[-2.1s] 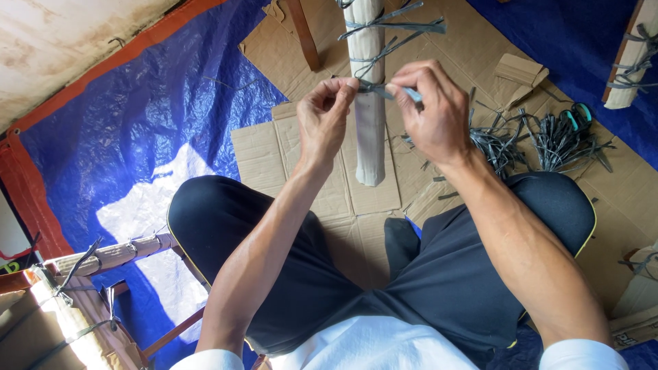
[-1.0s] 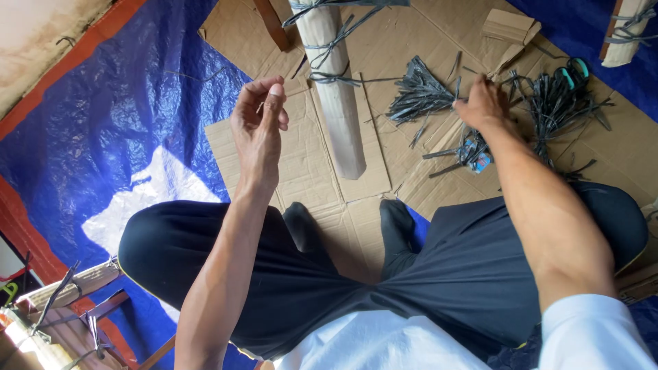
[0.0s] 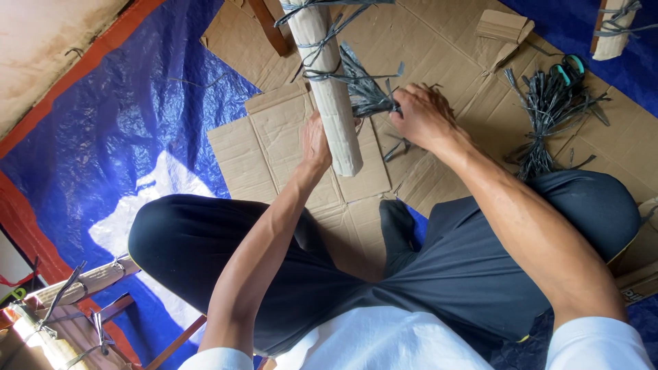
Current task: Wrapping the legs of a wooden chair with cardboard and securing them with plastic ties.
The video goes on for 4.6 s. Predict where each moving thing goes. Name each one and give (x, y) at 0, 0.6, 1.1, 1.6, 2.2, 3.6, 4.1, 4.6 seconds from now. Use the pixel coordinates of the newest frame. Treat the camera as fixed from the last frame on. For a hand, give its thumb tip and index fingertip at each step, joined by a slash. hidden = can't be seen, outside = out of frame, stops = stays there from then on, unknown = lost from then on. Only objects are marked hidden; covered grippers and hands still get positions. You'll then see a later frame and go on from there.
bundle of gray plastic ties: (396, 104) (435, 103) (451, 101) stops
gray plastic tie: hidden (358, 97) (314, 111) (352, 93) (329, 120) (324, 131) (330, 117) (322, 104)
left hand: (356, 127)/(348, 118) (289, 89)/(287, 97) (320, 110)/(319, 105) (306, 95)/(303, 96) (323, 132)/(318, 127) (305, 118)/(317, 103) (326, 112)/(322, 125) (294, 109)/(307, 106)
right hand: (394, 115)/(401, 104) (430, 110)/(438, 102) (347, 120)/(337, 104) (373, 91)/(372, 89) (346, 125)/(339, 116) (334, 132)/(329, 128) (343, 124)/(339, 119) (356, 99)/(361, 100)

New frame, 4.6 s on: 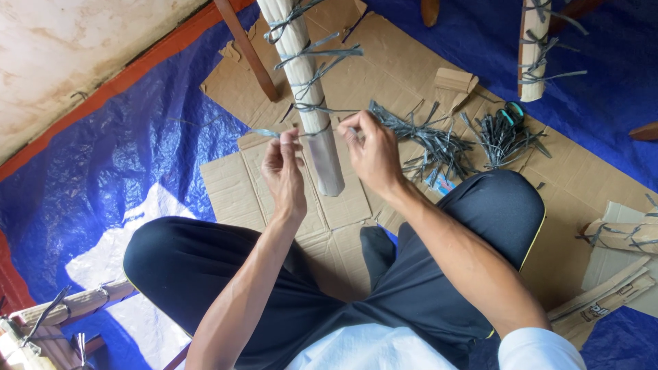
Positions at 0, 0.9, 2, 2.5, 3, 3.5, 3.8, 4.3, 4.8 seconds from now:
left hand: (291, 136)/(302, 135) (270, 123)/(285, 132) (290, 141)/(304, 146) (327, 150)/(330, 145) (327, 135)/(328, 123) (313, 139)/(310, 123) (315, 142)/(315, 128) stops
right hand: (343, 128)/(346, 129) (351, 115)/(356, 124) (323, 139)/(329, 134) (325, 134)/(324, 127) (326, 141)/(321, 132) (323, 131)/(321, 128) (322, 131)/(331, 126) (321, 140)/(320, 125) (325, 134)/(322, 127)

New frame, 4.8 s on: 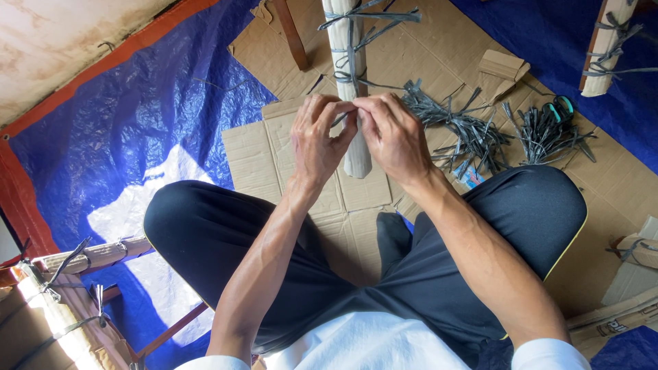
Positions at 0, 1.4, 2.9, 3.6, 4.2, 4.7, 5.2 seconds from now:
bundle of gray plastic ties: (452, 118) (452, 118) (452, 118) (452, 118) (452, 118) (455, 110) (441, 101)
left hand: (352, 119)/(349, 105) (358, 124)/(351, 115) (355, 130)/(352, 117) (343, 119)/(343, 110) (319, 115)/(318, 105) (311, 114)/(309, 107) (322, 106)/(320, 100)
right hand: (361, 110)/(359, 101) (363, 114)/(361, 111) (356, 114)/(359, 111) (389, 87)/(387, 94) (467, 93)/(470, 91) (442, 126)/(461, 98) (432, 120)/(439, 110)

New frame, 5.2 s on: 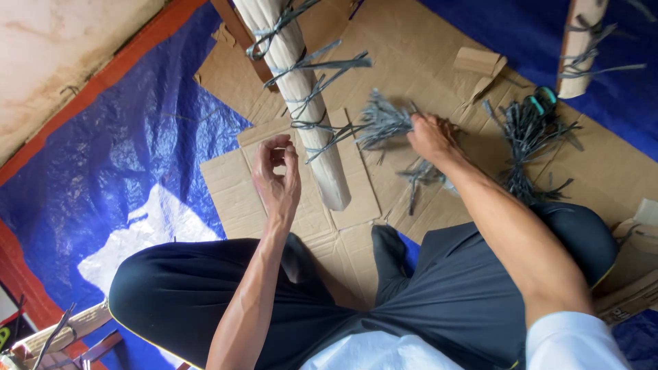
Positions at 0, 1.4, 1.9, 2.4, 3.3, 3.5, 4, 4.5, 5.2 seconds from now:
bundle of gray plastic ties: (413, 124) (428, 182) (436, 153) (421, 165) stops
gray plastic tie: hidden hidden (350, 168) (342, 193) (342, 149) (348, 159) (342, 172) (327, 183) (331, 174)
left hand: (289, 148)/(286, 141) (368, 195)/(364, 185) (329, 181)/(331, 176) (332, 199)/(331, 198) (307, 161)/(311, 153) (292, 171)/(298, 164) (310, 195)/(311, 188) (339, 197)/(333, 190) (322, 172)/(319, 175)
right hand: (411, 133)/(417, 121) (418, 181)/(418, 164) (434, 159)/(434, 142) (389, 159)/(376, 142) (350, 151)/(344, 148) (371, 159)/(366, 155) (347, 173)/(343, 168) (337, 187)/(317, 174) (343, 178)/(332, 173)

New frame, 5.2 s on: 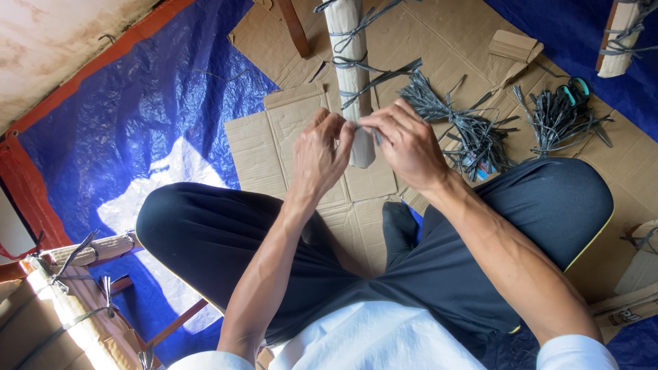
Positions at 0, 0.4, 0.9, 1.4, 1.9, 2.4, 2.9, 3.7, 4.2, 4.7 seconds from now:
bundle of gray plastic ties: (453, 116) (453, 116) (453, 116) (453, 116) (453, 116) (453, 116) (453, 116) (453, 116) (452, 117) (422, 121)
left hand: (351, 123)/(347, 127) (345, 124)/(351, 128) (325, 117)/(335, 120) (328, 126)/(335, 127) (362, 139)/(361, 132) (354, 122)/(354, 114) (359, 130)/(355, 120) (338, 116)/(344, 119) (314, 133)/(315, 131) (339, 137)/(340, 134)
right hand: (370, 132)/(361, 124) (374, 126)/(372, 118) (393, 106)/(392, 111) (372, 117)/(378, 118) (361, 118)/(363, 113) (360, 125)/(362, 123) (367, 126)/(368, 117) (373, 122)/(381, 119) (443, 122)/(463, 102) (423, 128)/(427, 119)

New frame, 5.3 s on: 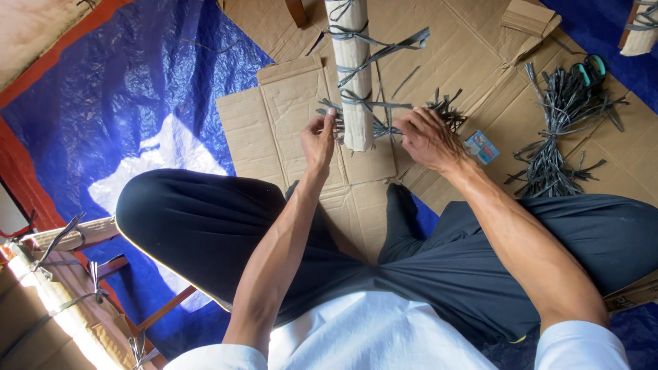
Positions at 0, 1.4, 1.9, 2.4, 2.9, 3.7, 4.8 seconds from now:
bundle of gray plastic ties: (396, 121) (473, 94) stops
gray plastic tie: (329, 111) (329, 108) (377, 134) (342, 129) (360, 136) (364, 138) (363, 126)
left hand: (333, 110)/(337, 122) (312, 102)/(325, 104) (299, 135)/(311, 137) (363, 156)/(364, 151) (350, 133)/(349, 130) (353, 129)/(352, 135) (331, 133)/(340, 129)
right hand: (409, 135)/(398, 123) (379, 123)/(370, 115) (386, 145)/(375, 131) (365, 139)/(352, 123) (363, 142)/(365, 141) (374, 136)/(368, 125) (388, 121)/(388, 128)

